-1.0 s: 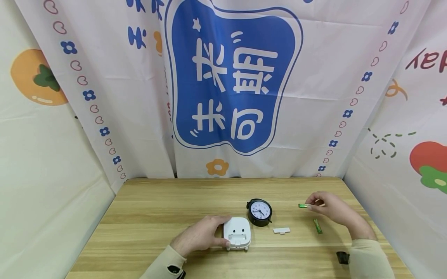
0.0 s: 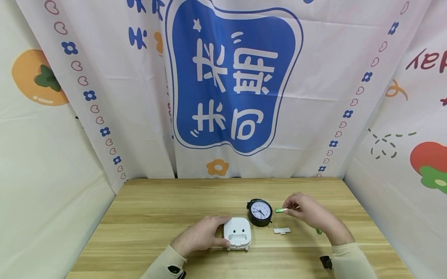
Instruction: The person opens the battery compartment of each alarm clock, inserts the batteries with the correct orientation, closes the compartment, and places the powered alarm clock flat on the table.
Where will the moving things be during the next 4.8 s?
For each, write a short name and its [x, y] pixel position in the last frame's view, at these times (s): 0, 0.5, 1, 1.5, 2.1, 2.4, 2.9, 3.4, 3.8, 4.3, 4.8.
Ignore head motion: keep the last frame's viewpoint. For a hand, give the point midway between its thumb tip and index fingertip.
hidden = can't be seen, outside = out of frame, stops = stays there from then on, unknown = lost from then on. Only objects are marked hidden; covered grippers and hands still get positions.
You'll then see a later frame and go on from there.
green AA battery: [282, 210] [269, 217] [260, 222] [253, 227] [247, 233] [245, 234] [243, 237] [238, 237] stops
right hand: [277, 212] [264, 218] [256, 223] [249, 228] [243, 233] [241, 235] [240, 237] [237, 238] [237, 239] [240, 235] [240, 235]

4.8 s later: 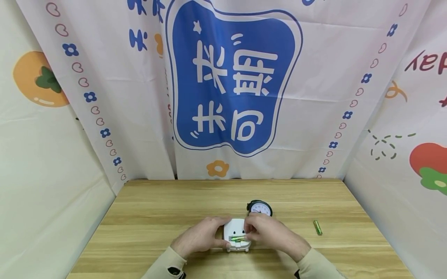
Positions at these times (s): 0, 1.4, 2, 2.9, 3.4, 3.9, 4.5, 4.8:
white square alarm clock: [236, 234] [234, 232] [234, 232] [234, 232] [234, 233] [234, 231] [229, 225] [228, 223]
green AA battery: [237, 239] [235, 236] [235, 236] [234, 236] [235, 236] [235, 235] [231, 228] [228, 227]
left hand: [226, 232] [224, 230] [224, 231] [224, 231] [224, 230] [223, 229] [218, 224] [217, 222]
right hand: [240, 237] [238, 234] [236, 233] [234, 235] [236, 229] [248, 218] [266, 215] [271, 218]

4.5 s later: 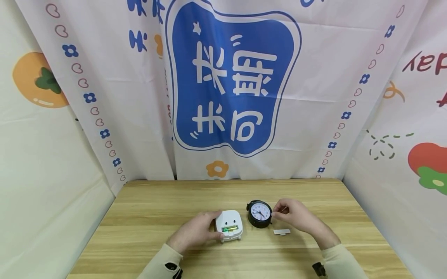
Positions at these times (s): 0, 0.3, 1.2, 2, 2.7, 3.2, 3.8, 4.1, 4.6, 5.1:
white battery cover: [281, 232] [281, 232] [277, 231] [277, 230] [277, 226] [274, 222] [260, 220] [255, 221] [249, 221] [244, 224]
left hand: [218, 224] [217, 223] [216, 221] [214, 217] [211, 217] [212, 218] [212, 218] [214, 219] [215, 221] [215, 222]
right hand: [266, 215] [270, 218] [273, 233] [273, 232] [276, 228] [271, 224] [256, 222] [251, 222] [246, 222] [241, 223]

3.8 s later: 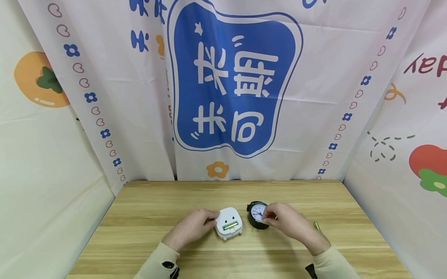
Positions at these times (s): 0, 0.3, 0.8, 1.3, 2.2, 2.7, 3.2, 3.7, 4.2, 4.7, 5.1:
white battery cover: [261, 221] [256, 222] [250, 223] [245, 225] [231, 226] [228, 229] stops
right hand: [257, 223] [252, 223] [246, 223] [242, 224] [230, 227] [227, 228] stops

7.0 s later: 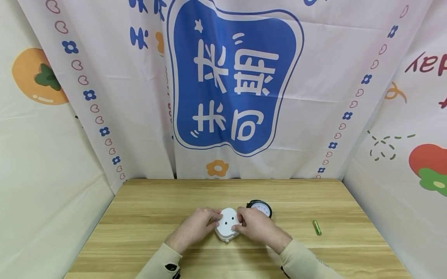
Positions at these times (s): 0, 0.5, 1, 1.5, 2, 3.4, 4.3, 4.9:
white square alarm clock: [228, 224] [227, 224] [227, 223] [226, 222] [227, 222] [236, 209] [240, 204] [239, 201]
white battery cover: [230, 229] [229, 229] [229, 229] [230, 227] [229, 227] [235, 220] [241, 217] hidden
left hand: [215, 221] [216, 224] [218, 225] [216, 224] [218, 225] [225, 212] [226, 204] [225, 203]
right hand: [230, 226] [229, 226] [230, 225] [232, 217] [234, 216] [235, 200] [242, 198] [244, 196]

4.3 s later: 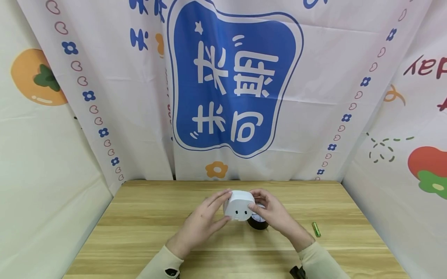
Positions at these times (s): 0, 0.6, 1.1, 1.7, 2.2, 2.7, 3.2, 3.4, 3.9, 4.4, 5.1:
white square alarm clock: [239, 205] [238, 203] [236, 200] [232, 199] [232, 198] [234, 199] [236, 201] [237, 202] [235, 210] [234, 219] [232, 226]
right hand: [241, 199] [243, 198] [242, 196] [243, 195] [240, 197] [239, 200] [242, 200] [242, 200] [239, 204] [236, 212] [233, 217]

